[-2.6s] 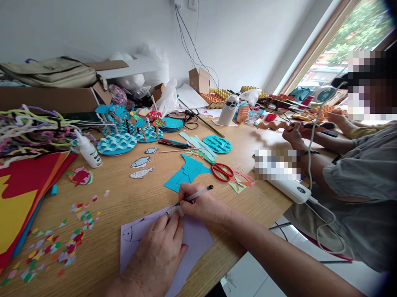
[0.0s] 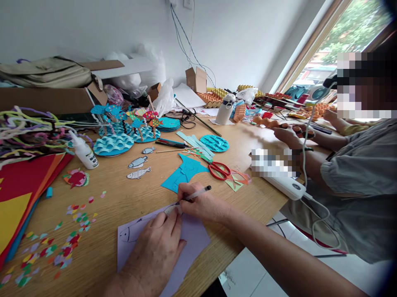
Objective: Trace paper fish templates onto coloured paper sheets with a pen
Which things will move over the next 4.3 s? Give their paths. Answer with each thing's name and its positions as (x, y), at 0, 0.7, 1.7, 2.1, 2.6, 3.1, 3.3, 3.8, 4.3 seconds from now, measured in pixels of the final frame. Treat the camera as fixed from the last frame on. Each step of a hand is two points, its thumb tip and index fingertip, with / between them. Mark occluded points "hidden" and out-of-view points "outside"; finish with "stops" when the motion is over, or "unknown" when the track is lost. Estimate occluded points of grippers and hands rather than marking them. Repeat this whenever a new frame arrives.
pen with black cap: (193, 196) (198, 195) (202, 195) (203, 195) (204, 193) stops
white paper fish template: (171, 210) (173, 210) (175, 208) (176, 206) (177, 206) stops
left hand: (175, 235)/(181, 214) (175, 235)/(181, 214) (179, 230)/(184, 214) (179, 229)/(185, 213) (179, 229)/(184, 214) (180, 228)/(185, 213) (179, 229)/(184, 213) (180, 228)/(186, 211) (182, 226)/(187, 208)
right hand: (184, 204)/(182, 204) (189, 204)/(186, 204) (192, 204)/(190, 205) (192, 204)/(191, 205) (194, 202)/(192, 201) (195, 200)/(193, 198) stops

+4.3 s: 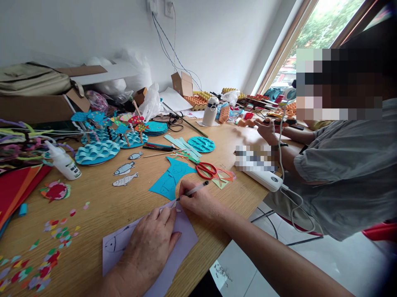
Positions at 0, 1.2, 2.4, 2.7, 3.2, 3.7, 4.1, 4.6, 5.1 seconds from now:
pen with black cap: (192, 191) (196, 218) (195, 219) (196, 220) (203, 205) (199, 203) (199, 204) (200, 207) (201, 211)
right hand: (184, 200)/(182, 199) (182, 210)/(175, 208) (183, 208)/(177, 209) (185, 210)/(177, 210) (188, 202)/(184, 203) (186, 203)/(183, 205) (186, 204)/(182, 206) (186, 205)/(182, 207) (185, 210)/(183, 212)

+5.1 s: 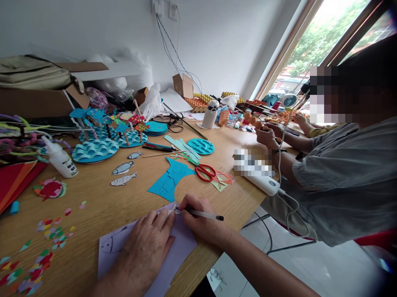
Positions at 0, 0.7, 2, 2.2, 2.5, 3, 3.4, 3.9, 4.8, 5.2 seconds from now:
right hand: (185, 212)/(183, 214) (185, 208)/(182, 210) (185, 213)/(182, 215) (185, 213)/(182, 216) (186, 214)/(183, 216) (191, 216)/(189, 218) (192, 217)/(190, 218) (189, 217)/(186, 218) (185, 219)/(182, 220) (192, 218)/(189, 219)

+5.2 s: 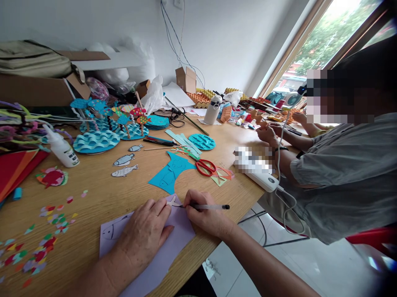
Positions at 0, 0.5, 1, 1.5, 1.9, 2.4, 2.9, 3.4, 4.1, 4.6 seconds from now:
pen with black cap: (202, 206) (205, 204) (202, 205) (203, 205) (205, 204) (203, 206) (200, 210) (199, 211) (194, 211) (194, 215)
left hand: (165, 223)/(170, 210) (166, 222)/(175, 209) (164, 222)/(176, 208) (165, 221)/(176, 208) (165, 222)/(175, 208) (165, 224)/(175, 208) (166, 222)/(175, 207) (158, 212)/(170, 213) stops
right hand: (191, 210)/(188, 211) (192, 205)/(189, 207) (188, 205)/(186, 207) (191, 208)/(189, 208) (192, 208)/(190, 208) (192, 209)/(189, 209) (182, 201)/(177, 201) (185, 208)/(181, 208) (181, 210)/(179, 212) (181, 213)/(178, 214)

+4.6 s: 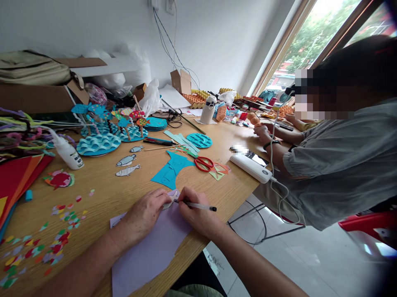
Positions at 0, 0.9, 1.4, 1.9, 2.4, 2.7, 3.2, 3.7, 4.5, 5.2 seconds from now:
pen with black cap: (195, 205) (195, 206) (195, 211) (195, 213) (195, 215) (195, 210) (194, 213) (203, 203) (192, 208) (191, 207)
left hand: (163, 203)/(173, 206) (162, 202)/(173, 205) (162, 204)/(173, 205) (163, 205)/(173, 207) (166, 204)/(173, 207) (163, 205)/(173, 206) (165, 204)/(172, 207) (162, 205)/(173, 206) (158, 208)/(168, 201) (160, 203)/(168, 197)
right hand: (183, 205)/(181, 206) (183, 204)/(180, 205) (181, 208)/(179, 209) (181, 209)/(177, 209) (179, 212)/(176, 213) (181, 211)/(178, 212) (179, 212)/(176, 214) (186, 201)/(184, 203) (183, 196)/(176, 197) (184, 196)/(177, 196)

